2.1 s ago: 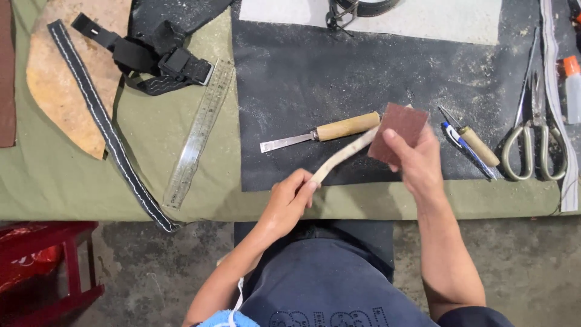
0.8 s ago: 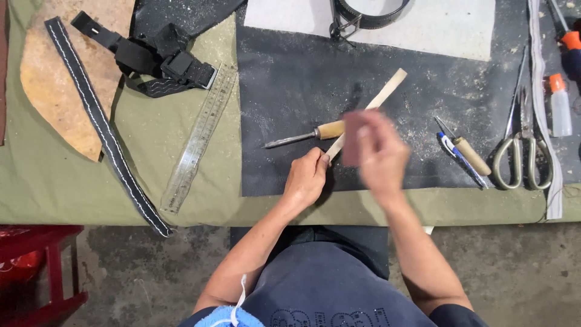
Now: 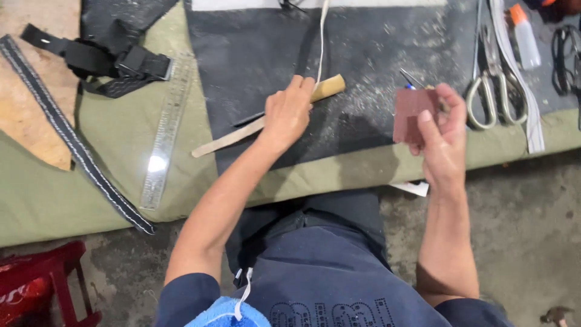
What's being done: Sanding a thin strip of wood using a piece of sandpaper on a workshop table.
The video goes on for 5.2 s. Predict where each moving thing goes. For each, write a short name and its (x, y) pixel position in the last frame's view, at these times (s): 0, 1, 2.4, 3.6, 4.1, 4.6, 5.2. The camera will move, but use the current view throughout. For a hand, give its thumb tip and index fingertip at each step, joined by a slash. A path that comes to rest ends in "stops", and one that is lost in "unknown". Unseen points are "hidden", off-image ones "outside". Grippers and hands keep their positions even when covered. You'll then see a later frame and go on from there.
reddish-brown sandpaper: (416, 115) (431, 168) (305, 96) (309, 105) (308, 88) (315, 113) (317, 105)
thin pale strip: (280, 116) (281, 129) (291, 136) (288, 173) (290, 182) (286, 171) (280, 153)
wooden-handled chisel: (295, 100) (277, 106) (259, 84) (259, 84) (259, 84) (259, 84) (279, 59)
left hand: (308, 109)/(307, 92) (282, 129)/(304, 125) (285, 151)/(292, 154) (291, 132)/(299, 142) (296, 132)/(303, 141) (282, 116)/(288, 126) (282, 100)/(283, 111)
right hand: (423, 113)/(441, 89) (439, 165)/(424, 142) (293, 87)/(314, 74) (296, 96)/(316, 80) (300, 78)/(319, 61) (310, 101)/(326, 92) (318, 91)/(327, 86)

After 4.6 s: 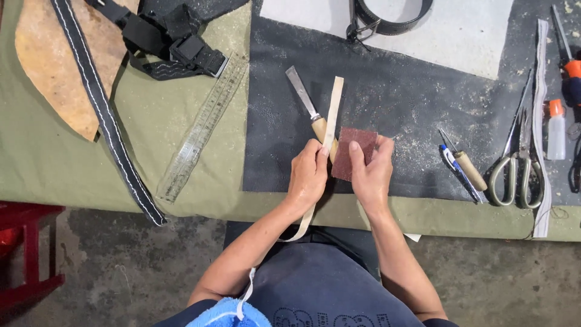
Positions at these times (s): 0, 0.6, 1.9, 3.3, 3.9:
reddish-brown sandpaper: (354, 154) (358, 147) (361, 127) (353, 104) (365, 114)
thin pale strip: (311, 202) (311, 184) (316, 187) stops
wooden-handled chisel: (316, 119) (341, 100) (337, 99) stops
left hand: (322, 149)/(324, 158) (328, 135)/(324, 144) (333, 148)/(325, 141) stops
right hand: (354, 143)/(370, 138) (364, 136)/(373, 132) (352, 116)/(359, 118) (352, 94)/(363, 99) (357, 102)/(370, 104)

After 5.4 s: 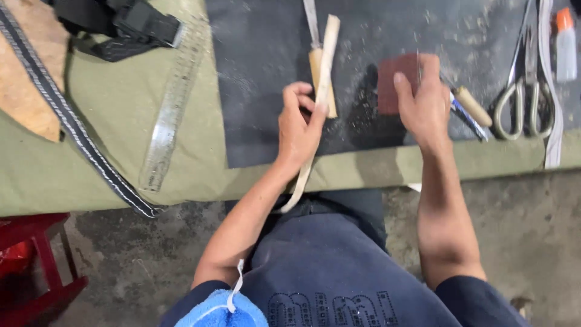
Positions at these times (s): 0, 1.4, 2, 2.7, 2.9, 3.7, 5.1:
reddish-brown sandpaper: (399, 84) (329, 85) (329, 83) (326, 48) (357, 29) (327, 51) (366, 55)
thin pale strip: (311, 150) (308, 162) (309, 166) (310, 163) (311, 156) (311, 156) (312, 161)
left hand: (321, 106)/(307, 90) (313, 116)/(305, 106) (311, 120)/(306, 111) (315, 121)/(307, 111) (315, 121)/(307, 111) (313, 116)/(305, 104) (314, 117)/(304, 104)
right hand: (399, 74)/(418, 59) (317, 74)/(344, 76) (322, 70)/(345, 79) (315, 42)/(343, 46) (345, 13)/(369, 23) (316, 41)/(343, 48) (367, 30)/(375, 47)

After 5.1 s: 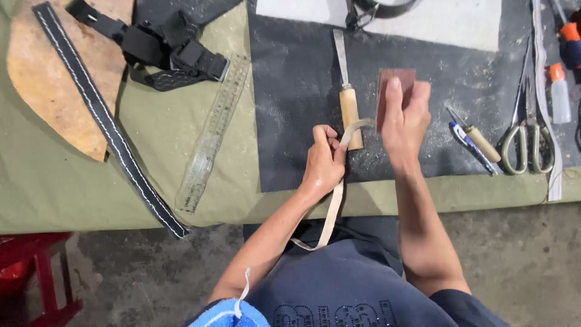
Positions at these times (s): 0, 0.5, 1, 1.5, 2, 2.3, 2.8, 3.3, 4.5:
reddish-brown sandpaper: (395, 99) (357, 112) (392, 117) (392, 123) (414, 104) (369, 127) (381, 108) (378, 106) (369, 72)
thin pale strip: (339, 189) (339, 192) (339, 188) (358, 196) (334, 167) (335, 173) (337, 161) (339, 161) (340, 167)
left hand: (341, 149)/(333, 137) (343, 150)/(335, 139) (342, 147)/(335, 138) (357, 168)/(366, 172) (346, 148)/(347, 161) (342, 149)/(348, 161) (341, 148)/(347, 161) (341, 148)/(344, 161) (333, 161)/(338, 177)
right hand: (398, 80)/(402, 93) (348, 98)/(371, 102) (393, 102)/(391, 111) (393, 113)/(397, 115) (427, 91)/(414, 102) (365, 110)/(379, 121) (373, 89)/(387, 101) (372, 86)/(386, 99) (359, 53)/(379, 64)

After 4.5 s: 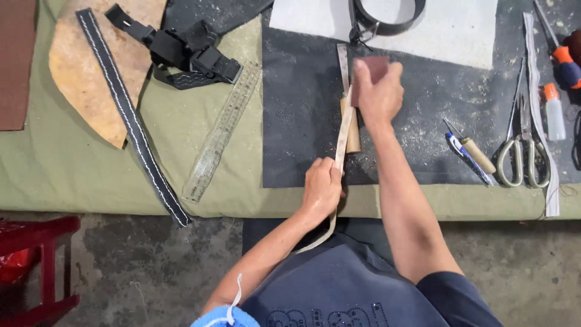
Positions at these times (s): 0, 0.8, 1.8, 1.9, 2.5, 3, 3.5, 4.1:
reddish-brown sandpaper: (369, 81) (371, 125) (361, 89) (369, 73) (369, 75) (364, 122) (376, 120) (356, 120)
thin pale strip: (339, 168) (346, 177) (345, 170) (346, 164) (344, 165) (347, 175) (347, 168) (346, 171)
left hand: (332, 162)/(337, 177) (345, 155)/(343, 166) (345, 159)/(340, 169) (344, 159)/(339, 168) (342, 160)/(336, 168) (344, 151)/(341, 164) stops
right hand: (360, 63)/(379, 74) (364, 107)/(375, 118) (350, 75)/(373, 84) (362, 60)/(383, 69) (363, 59)/(381, 71) (352, 106)/(373, 115) (368, 103)/(385, 110) (350, 104)/(371, 112)

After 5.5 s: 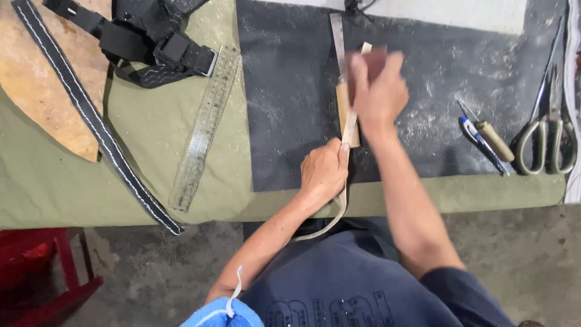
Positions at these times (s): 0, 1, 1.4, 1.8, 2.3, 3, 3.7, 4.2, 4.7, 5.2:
reddish-brown sandpaper: (367, 76) (368, 57) (351, 97) (377, 87) (357, 120) (366, 77) (360, 105) (353, 104) (374, 65) (363, 93)
thin pale strip: (346, 150) (345, 146) (344, 144) (347, 159) (344, 161) stops
right hand: (356, 61)/(381, 71) (363, 44)/(386, 52) (337, 81)/(367, 86) (367, 69)/(384, 81) (349, 102)/(371, 108) (357, 65)/(383, 75) (350, 88)/(377, 93) (343, 84)/(371, 85) (360, 55)/(390, 60) (344, 79)/(369, 79)

